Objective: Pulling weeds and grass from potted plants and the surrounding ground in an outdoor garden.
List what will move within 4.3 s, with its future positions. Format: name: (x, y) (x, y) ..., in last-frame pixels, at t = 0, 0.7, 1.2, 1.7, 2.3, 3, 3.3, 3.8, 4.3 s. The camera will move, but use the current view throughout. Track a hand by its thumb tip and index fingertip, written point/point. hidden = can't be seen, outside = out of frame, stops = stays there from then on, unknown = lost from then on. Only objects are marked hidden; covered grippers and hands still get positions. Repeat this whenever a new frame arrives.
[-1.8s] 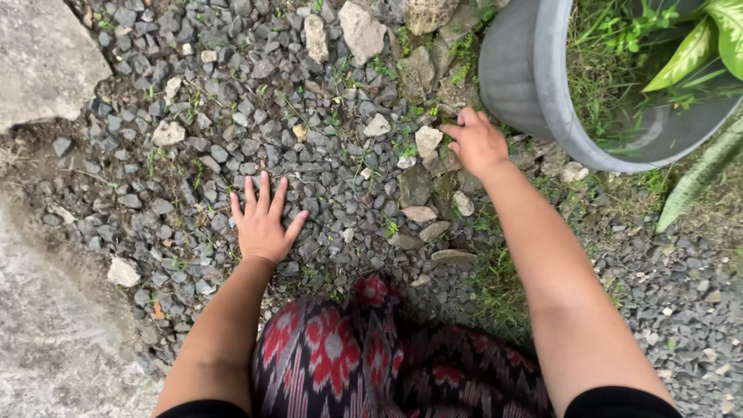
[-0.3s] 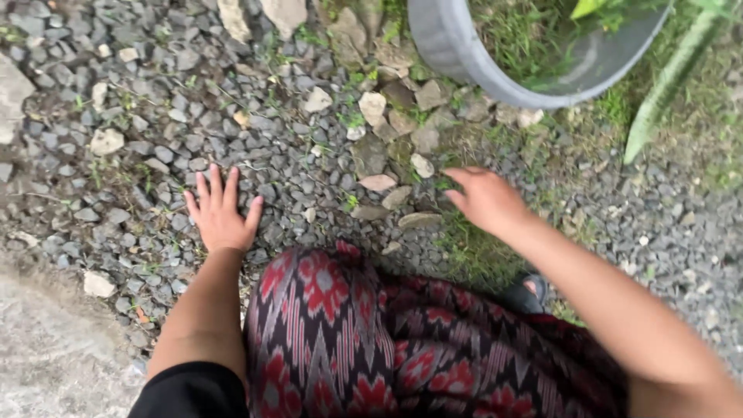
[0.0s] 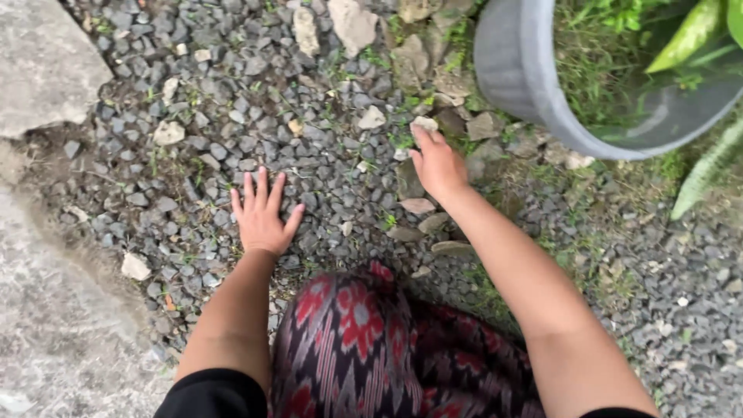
small green weed tuft: (402, 139) (402, 139) (407, 142) (407, 139) (412, 143) (411, 143) (407, 147) (442, 143) (408, 108)
right hand: (413, 155)/(413, 129) (404, 150)/(400, 137) (405, 142)/(402, 140) (399, 148)/(394, 123) (409, 147)/(412, 146) (410, 150)/(406, 136) (404, 152)/(403, 147) (433, 137)/(435, 138) (399, 119)/(405, 109)

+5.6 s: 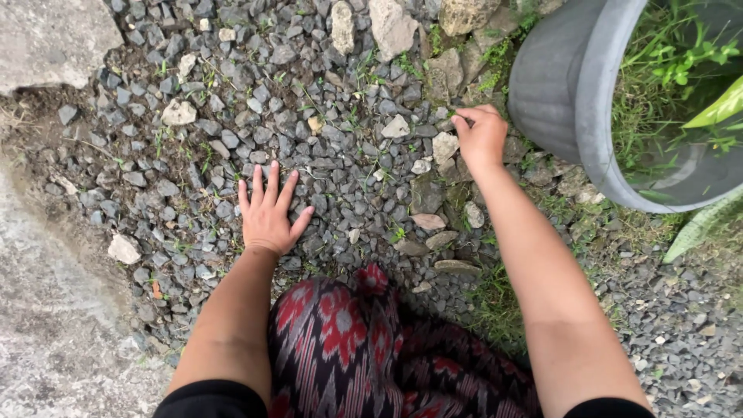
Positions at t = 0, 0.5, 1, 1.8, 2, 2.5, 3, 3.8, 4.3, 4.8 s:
small green weed tuft: (462, 121) (486, 152) (565, 284) hidden hidden hidden hidden hidden hidden hidden
small leafy weed sprig: hidden hidden hidden (419, 79) (419, 79) (420, 74) (419, 67) (415, 68) (422, 73) (503, 181)
left hand: (313, 207)/(297, 172) (313, 207)/(297, 171) (316, 205)/(302, 169) (311, 210)/(296, 175) (312, 214)/(298, 177) (322, 221)/(308, 184) stops
right hand: (454, 119)/(456, 111) (475, 147)/(475, 146) (556, 286)/(553, 274) (425, 108)/(437, 80) (418, 87)/(428, 63) (428, 79)/(426, 81) (412, 75)/(423, 81) (406, 73)/(428, 94) (421, 77)/(431, 95) (485, 172)/(493, 191)

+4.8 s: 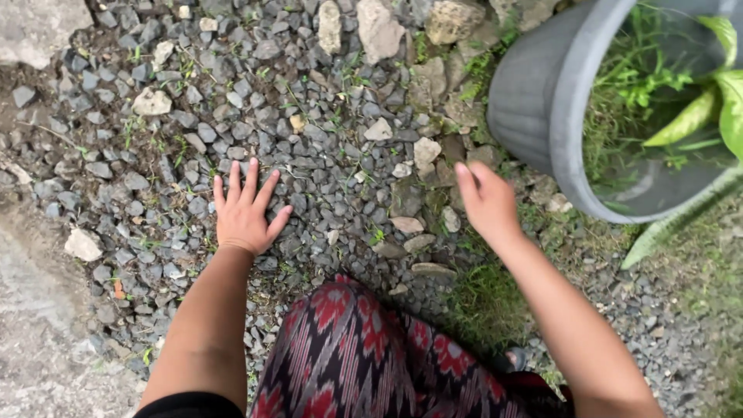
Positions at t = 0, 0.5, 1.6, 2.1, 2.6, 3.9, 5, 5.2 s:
bunch of thin grass and weeds: hidden hidden (455, 117) (462, 178) (507, 159) (477, 182) (472, 174) (498, 182)
right hand: (455, 169)/(462, 188) (510, 303)/(515, 275) (465, 118)/(469, 114) (479, 180)/(476, 183) (497, 144)/(512, 155) (455, 182)/(461, 177) (465, 179)/(467, 179) (490, 182)/(493, 184)

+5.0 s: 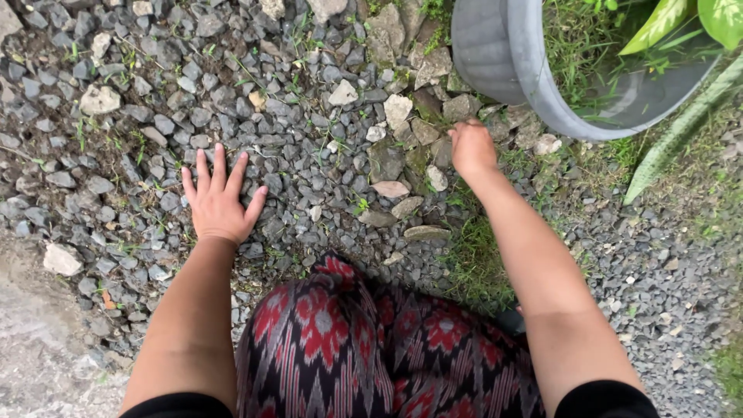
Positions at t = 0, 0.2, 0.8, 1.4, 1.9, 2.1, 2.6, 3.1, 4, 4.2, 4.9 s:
bunch of thin grass and weeds: (457, 130) (484, 133) (450, 147) (449, 138) (450, 134) (450, 129) (496, 153) hidden hidden hidden hidden
right hand: (450, 137)/(453, 137) (476, 134)/(479, 136) (437, 162)/(448, 161) (436, 149)/(444, 130) (442, 139)/(446, 135) (443, 138)/(448, 142) (493, 147)/(493, 146) (489, 237)/(498, 204) (478, 185)/(470, 176) (442, 205)/(464, 192) (480, 211)/(484, 211)

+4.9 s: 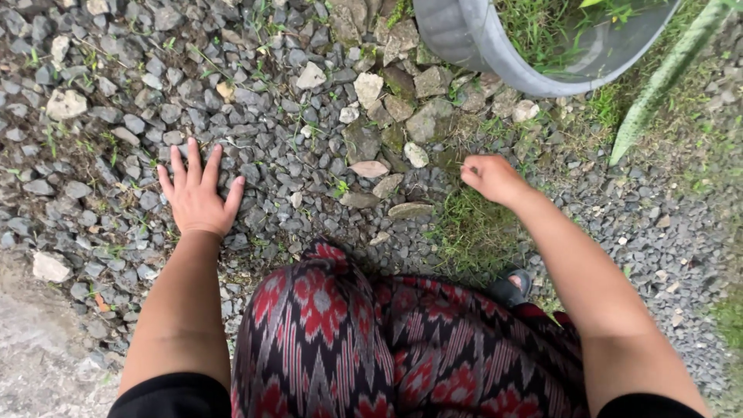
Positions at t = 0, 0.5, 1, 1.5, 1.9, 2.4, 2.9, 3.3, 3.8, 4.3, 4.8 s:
left hand: (243, 178)/(220, 145) (243, 178)/(219, 147) (243, 179)/(220, 146) (242, 178)/(219, 146) (242, 178)/(219, 145) (240, 178)/(217, 145) (241, 174)/(216, 142) (240, 173)/(218, 140) (238, 178)/(210, 143) (454, 149)/(450, 107) (521, 113)/(506, 62)
right hand: (463, 183)/(468, 183) (468, 225)/(491, 201) (429, 170)/(423, 156) (428, 153)/(428, 153) (458, 143)/(457, 135) (432, 165)/(425, 161) (466, 153)/(464, 152) (539, 232)/(523, 214) (711, 327)/(711, 292) (703, 282)/(703, 257) (615, 257)/(608, 241)

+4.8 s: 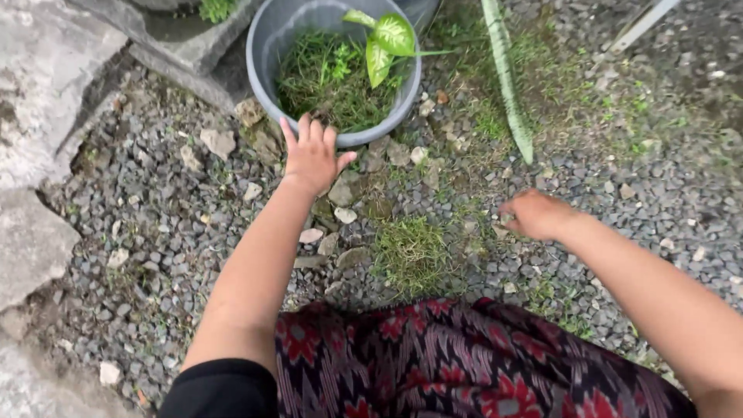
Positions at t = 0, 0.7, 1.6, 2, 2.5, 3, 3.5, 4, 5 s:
left hand: (354, 157)/(329, 133) (353, 146)/(324, 142) (346, 87)/(330, 115) (325, 84)/(323, 103) (308, 86)/(310, 80) (308, 84)/(312, 83) (307, 84)/(311, 88) (312, 85)/(316, 88) (315, 87)/(317, 90)
right hand: (506, 230)/(501, 220) (397, 124)/(394, 100) (399, 128)/(394, 115) (367, 119)/(374, 112) (366, 127)/(379, 125) (358, 114)/(365, 115) (354, 122)/(365, 118) (358, 126)/(358, 129) (356, 128)/(358, 129)

